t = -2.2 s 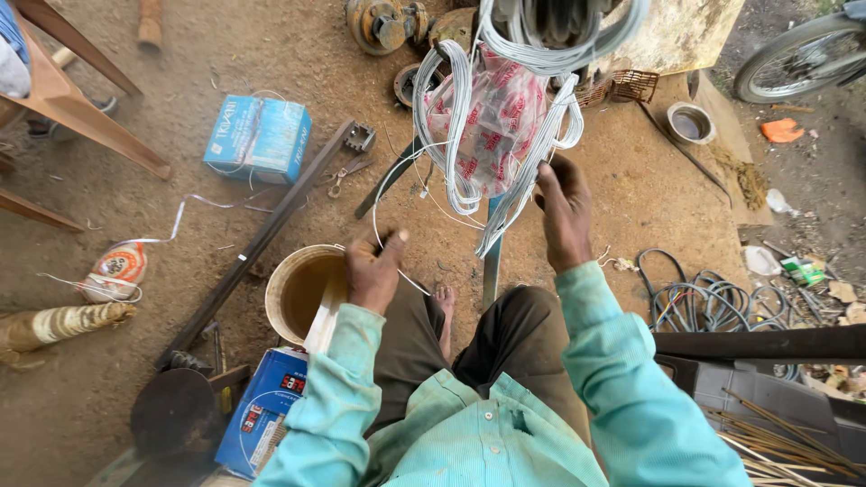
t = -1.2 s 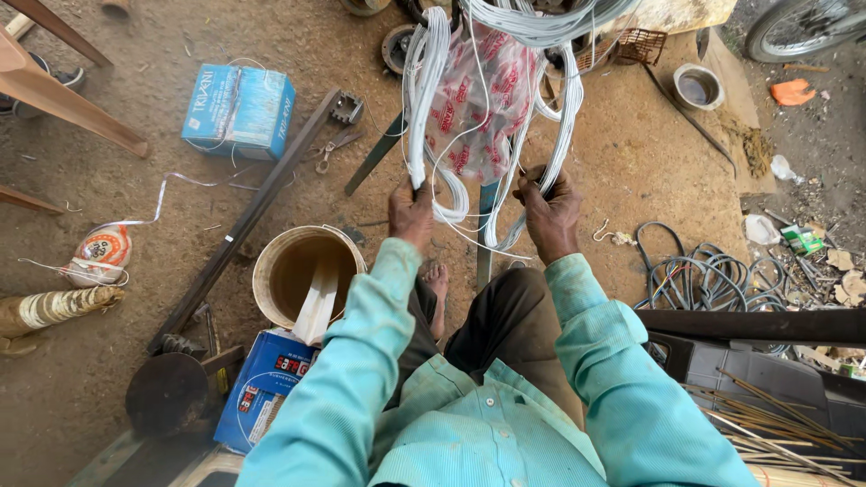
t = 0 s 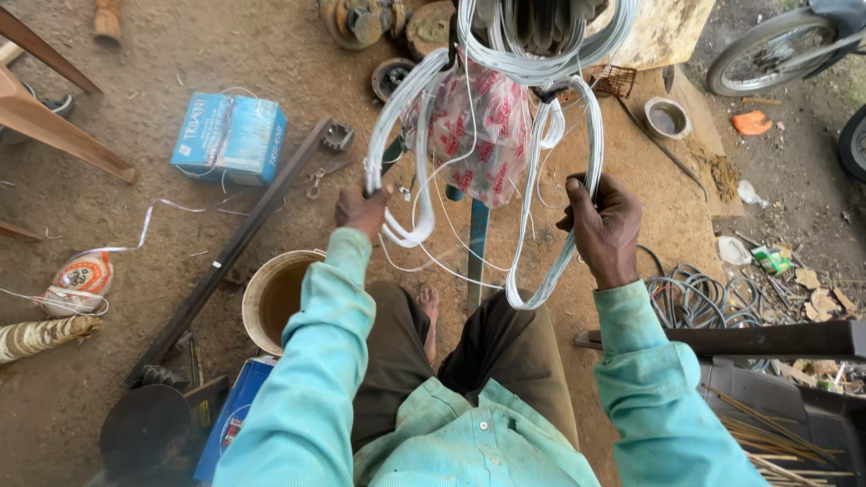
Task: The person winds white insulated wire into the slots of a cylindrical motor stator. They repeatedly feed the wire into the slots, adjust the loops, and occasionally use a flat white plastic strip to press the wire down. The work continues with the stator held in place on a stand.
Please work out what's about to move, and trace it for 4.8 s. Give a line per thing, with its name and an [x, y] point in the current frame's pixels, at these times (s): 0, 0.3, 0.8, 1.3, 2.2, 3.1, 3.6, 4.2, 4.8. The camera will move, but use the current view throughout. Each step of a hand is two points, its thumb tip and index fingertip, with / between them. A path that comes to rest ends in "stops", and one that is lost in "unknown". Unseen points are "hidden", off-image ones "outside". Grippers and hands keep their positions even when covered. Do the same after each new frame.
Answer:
white insulated wire coil: [558, 192] [546, 178] [526, 199] stops
flat white plastic strip: [302, 330] [302, 330] [302, 330] [302, 330] [240, 341] [399, 321] [430, 387] [556, 227] [597, 236]
left hand: [394, 187]/[383, 186] [400, 180]/[400, 178] [353, 175]/[346, 165] [289, 384]/[275, 385] [207, 341]/[217, 335] [379, 363]/[360, 371] [439, 382]/[464, 344] [551, 92]/outside [592, 72]/outside
right hand: [572, 183]/[569, 182] [545, 189]/[541, 182] [563, 231]/[571, 203] [596, 365]/[603, 371] [369, 355]/[351, 330] [409, 321]/[400, 319] [526, 272]/[492, 277] [616, 363]/[542, 318] [665, 357]/[589, 305]

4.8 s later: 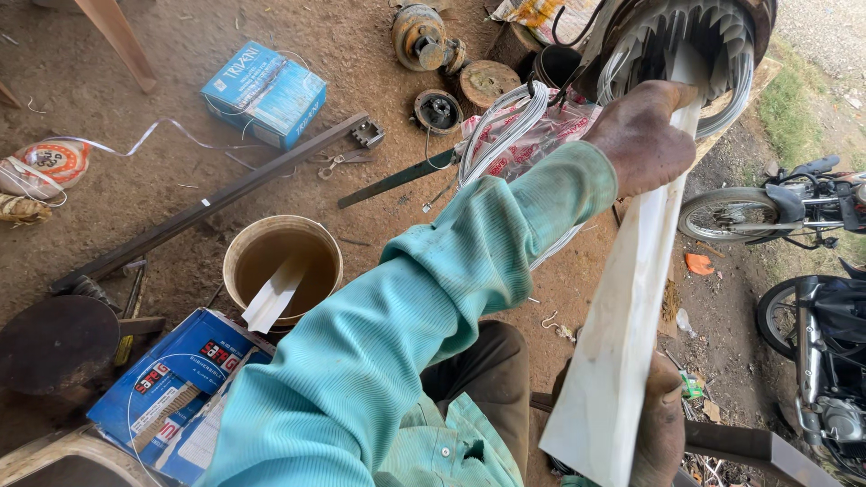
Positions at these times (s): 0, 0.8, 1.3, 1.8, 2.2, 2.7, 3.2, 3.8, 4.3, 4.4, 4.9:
flat white plastic strip: [633, 277] [694, 151] [702, 123] [687, 133] [691, 154] [683, 118] hidden hidden [684, 94] stops
flat white plastic strip: [276, 291] [276, 291] [276, 291] [276, 291] [276, 291] [276, 291] [276, 291] [255, 255] [322, 268] [338, 271] [437, 289]
left hand: [682, 144]/[687, 84] [614, 223]/[597, 185] [469, 263]/[467, 245] [315, 292]/[312, 286] [323, 295]/[319, 288] [325, 289]/[321, 283] [253, 321]/[246, 319] [239, 278]/[244, 266] [312, 306]/[309, 306] [345, 316]/[345, 315] [405, 323]/[388, 316]
right hand: [684, 382]/[608, 334] [742, 182]/[694, 172] [734, 182]/[718, 177] [735, 180]/[721, 178] [745, 197]/[723, 185] [742, 157]/[732, 153] unknown

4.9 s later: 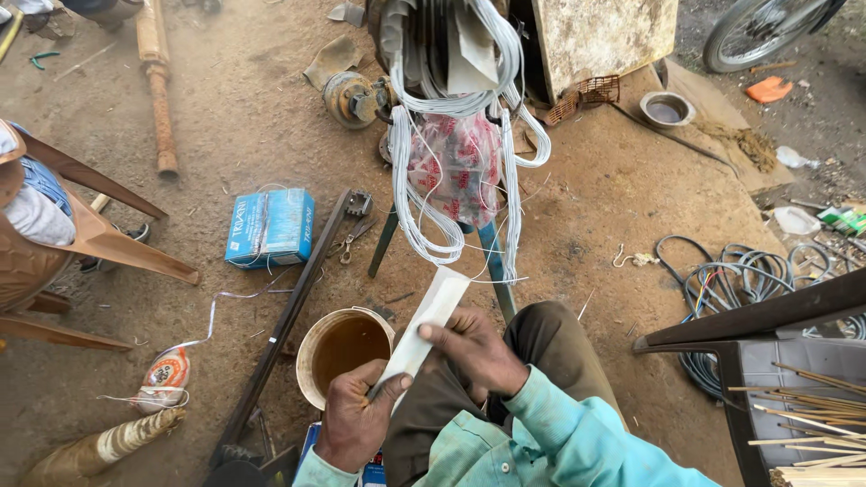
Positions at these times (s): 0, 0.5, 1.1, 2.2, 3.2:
flat white plastic strip: [417, 338] [446, 359] [461, 343] [360, 119] [287, 428]
left hand: [412, 380]/[402, 377] [437, 383]/[437, 324] [444, 379]/[470, 322] [363, 147]/[391, 95] [403, 136]/[381, 116]
right hand: [427, 331]/[416, 335] [482, 291]/[458, 309] [506, 284]/[464, 293] [423, 352]/[400, 353] [431, 373]/[406, 374]

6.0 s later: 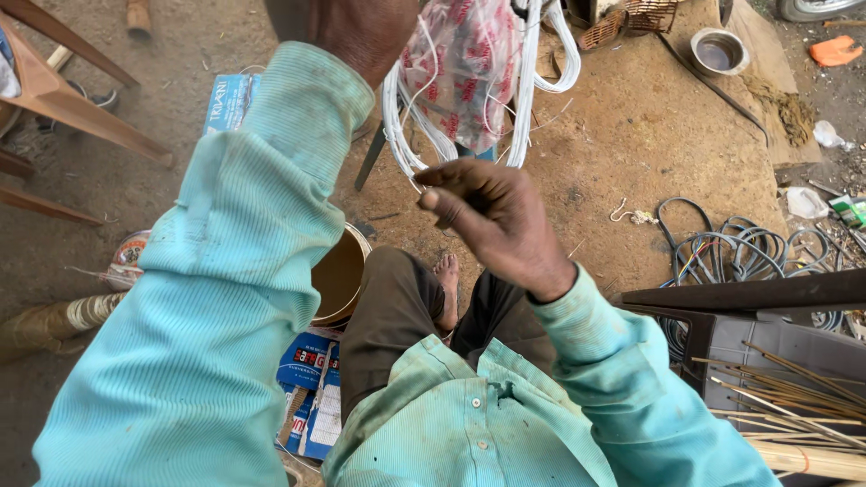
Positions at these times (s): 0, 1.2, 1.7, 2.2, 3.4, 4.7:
left hand: [359, 32]/[355, 33] [347, 22]/[339, 18] [349, 25]/[341, 19] [333, 35]/[325, 27] outside outside
right hand: [428, 197]/[418, 180] [436, 281]/[427, 266] [448, 293]/[436, 283] [439, 301]/[431, 290] [510, 169]/[499, 155] outside

